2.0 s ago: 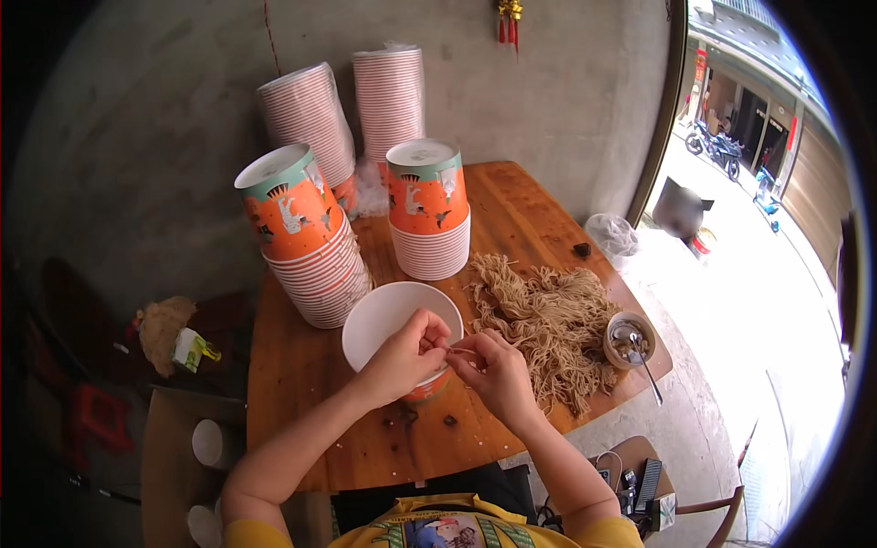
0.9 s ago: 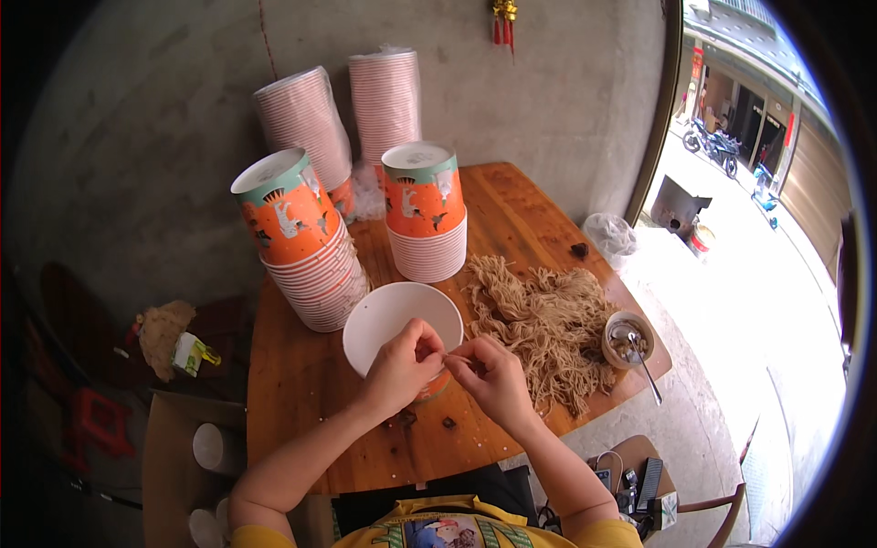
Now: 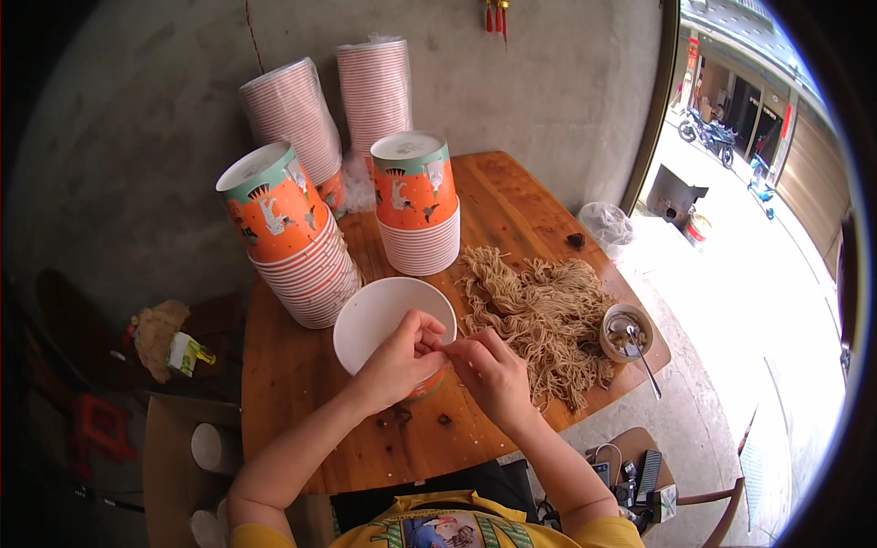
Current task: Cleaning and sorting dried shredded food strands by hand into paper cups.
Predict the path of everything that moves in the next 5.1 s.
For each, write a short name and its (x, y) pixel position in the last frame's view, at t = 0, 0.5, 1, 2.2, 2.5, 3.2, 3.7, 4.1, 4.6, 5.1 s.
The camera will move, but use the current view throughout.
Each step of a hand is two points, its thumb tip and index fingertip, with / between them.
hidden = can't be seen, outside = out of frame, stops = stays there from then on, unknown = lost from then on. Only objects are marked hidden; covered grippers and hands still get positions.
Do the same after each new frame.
single tan twine strand: (443, 348) (449, 350) (450, 352) (450, 352) (449, 348) (445, 366) (441, 367) (405, 373) (401, 356) (396, 356)
left hand: (444, 352)/(436, 333) (437, 354)/(435, 350) (434, 353)/(438, 351) (443, 350)/(439, 345) (441, 349)/(440, 345) (434, 350)/(433, 345) (408, 384)/(398, 377) (388, 402)/(379, 394) (393, 363)/(387, 352) (381, 398)/(382, 386)
right hand: (457, 357)/(453, 350) (459, 355)/(461, 348) (460, 354)/(464, 347) (453, 361)/(457, 345) (451, 358)/(456, 351) (455, 369)/(461, 361) (484, 369)/(482, 364) (412, 352)/(414, 343) (408, 347)/(416, 344) (408, 330)/(418, 327)

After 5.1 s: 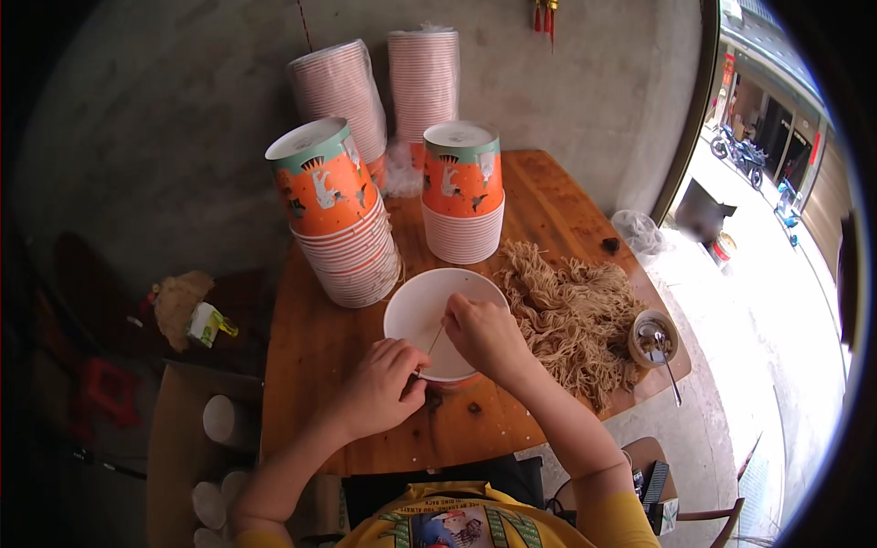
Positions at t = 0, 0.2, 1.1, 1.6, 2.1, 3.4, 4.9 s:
orange paper bucket with white interior: (444, 327) (443, 329) (427, 336) (419, 333) (424, 331) (410, 332) (428, 338)
single tan twine strand: (436, 340) (438, 341) (471, 311) (473, 309) (451, 325) (408, 323) (432, 336)
left hand: (418, 380)/(421, 369) (422, 386)/(422, 377) (360, 333)/(370, 333) (354, 327)/(364, 328) (441, 400)/(441, 365) (421, 373)/(441, 335) (458, 394)/(473, 356)
right hand: (449, 316)/(459, 314) (451, 317)/(461, 316) (570, 295)/(569, 295) (601, 273)/(592, 275) (520, 333)/(513, 331) (455, 358)/(464, 352) (476, 385)/(479, 381)

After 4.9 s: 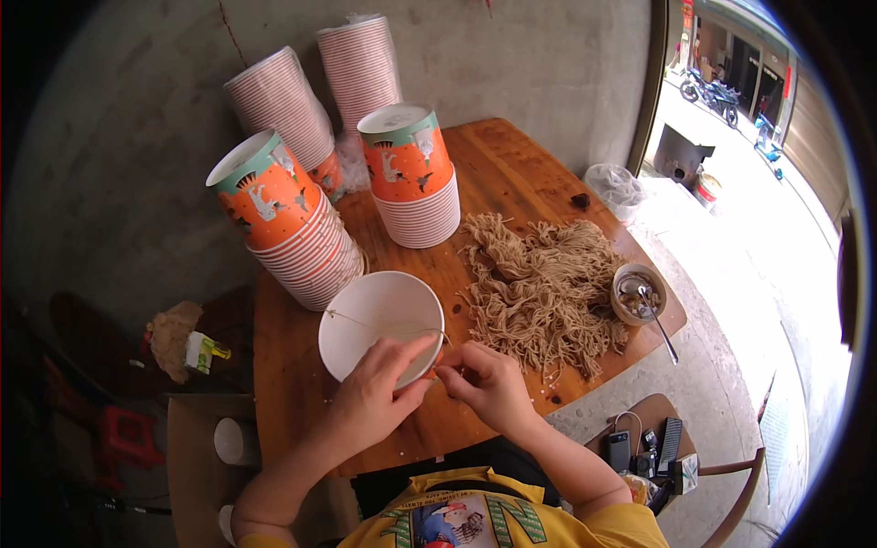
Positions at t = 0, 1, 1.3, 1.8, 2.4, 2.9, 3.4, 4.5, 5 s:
single tan twine strand: (388, 329) (389, 327) (391, 330) (390, 328) (384, 325) (439, 349) (436, 338) (398, 323) (426, 321)
left hand: (424, 384)/(431, 343) (430, 365)/(426, 358) (422, 361)/(428, 343) (421, 358)/(428, 341) (426, 345)/(425, 341) (422, 322)/(425, 323) (425, 333)/(431, 313) (453, 342)/(452, 329) (414, 352)/(408, 352)
right hand: (443, 372)/(447, 367) (448, 369)/(450, 369) (449, 360)/(449, 351) (446, 364)/(445, 353) (443, 357)/(450, 349) (469, 362)/(474, 354) (448, 348)/(444, 327) (478, 327)/(468, 318) (480, 302)/(473, 296)

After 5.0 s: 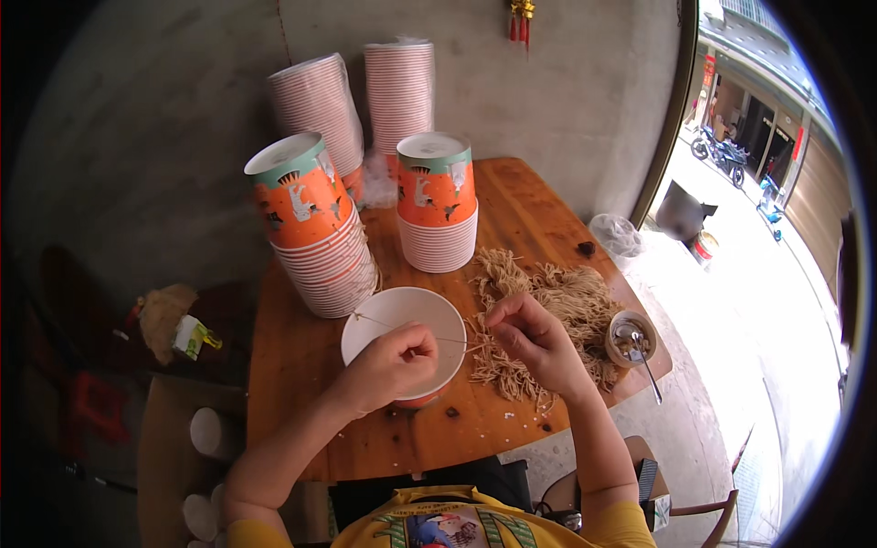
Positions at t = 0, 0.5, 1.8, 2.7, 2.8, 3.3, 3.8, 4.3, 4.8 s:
single tan twine strand: (445, 340) (429, 339) (413, 330) (439, 336) (439, 335) (434, 337) (438, 338) stops
left hand: (429, 367)/(423, 366) (452, 355)/(453, 340) (418, 336)/(427, 328) (417, 365)/(410, 364) (419, 364)/(413, 363) (418, 361)/(413, 361) (435, 353)/(437, 374) (442, 363)/(442, 384) (445, 384)/(436, 383)
right hand: (498, 328)/(492, 322) (451, 334)/(445, 323) (434, 346)/(431, 334) (495, 354)/(488, 341) (496, 354)/(489, 336) (449, 370)/(451, 365) (457, 374)/(459, 370) (462, 375)/(465, 371) (458, 385)/(458, 372)

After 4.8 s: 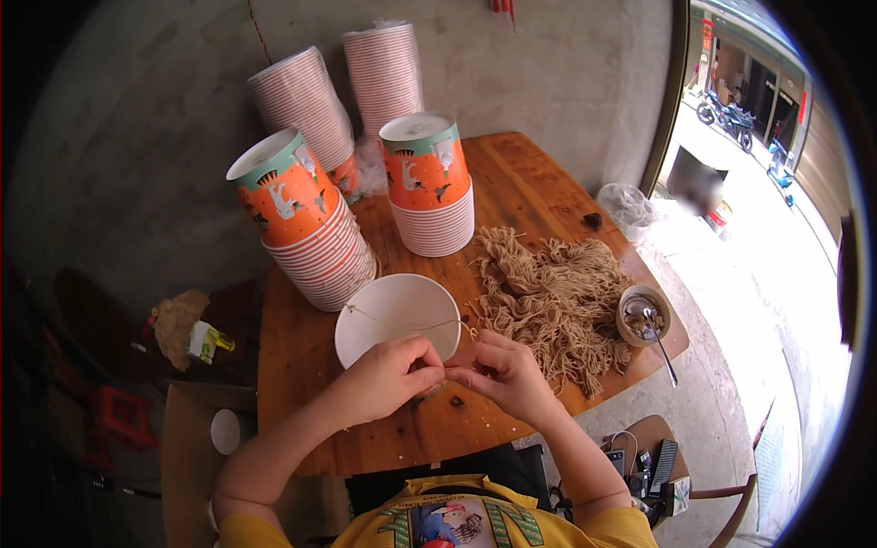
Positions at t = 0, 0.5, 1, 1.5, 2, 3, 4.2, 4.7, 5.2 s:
single tan twine strand: (436, 326) (445, 328) (432, 307) (424, 303) (425, 302) (439, 316) (456, 328) (451, 327) (439, 316)
left hand: (442, 375)/(433, 374) (446, 367)/(432, 353) (405, 356)/(415, 331) (407, 357)/(420, 331) (411, 358)/(424, 333) (438, 356)/(439, 355) (456, 332)/(455, 327) (457, 330)/(448, 319) (451, 336)/(426, 319)
right hand: (456, 375)/(456, 362) (475, 358)/(475, 358) (438, 354)/(441, 348) (435, 353)/(436, 346) (437, 350)/(441, 345) (453, 366)/(457, 358) (485, 344)/(476, 327) (469, 337)/(462, 322) (453, 318)/(445, 307)

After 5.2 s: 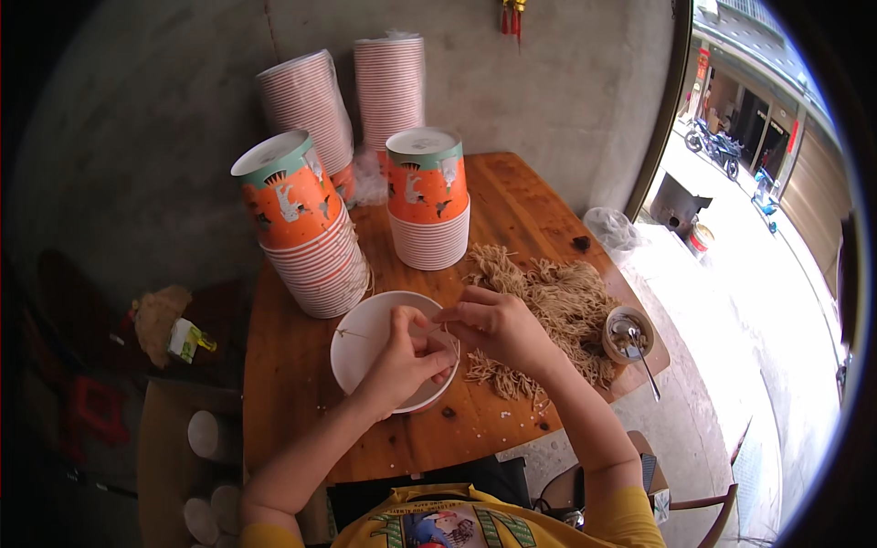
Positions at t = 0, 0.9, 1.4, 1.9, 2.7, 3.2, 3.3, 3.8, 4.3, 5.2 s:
orange paper bucket with white interior: (395, 351) (400, 345) (407, 347) (413, 347) stops
single tan twine strand: (438, 329) (461, 328) (465, 337) (473, 343) (478, 339) (469, 347) (471, 349) (473, 354) (473, 360) (472, 363)
left hand: (449, 348)/(425, 331) (457, 343)/(452, 338) (462, 348)/(459, 341) (469, 342)/(470, 336) (466, 351)/(463, 336) (463, 355)/(454, 333) (464, 354)/(454, 332) (468, 364)/(464, 347) (465, 365)/(461, 355) (465, 364)/(458, 357)
right hand: (453, 331)/(446, 320) (478, 329)/(475, 317) (488, 344)/(485, 342) (476, 355)/(485, 352) (491, 346)/(490, 336) (478, 358)/(482, 349) (479, 358)/(483, 350) (482, 360)/(486, 353) (480, 365)/(485, 357) (481, 369)/(485, 361)

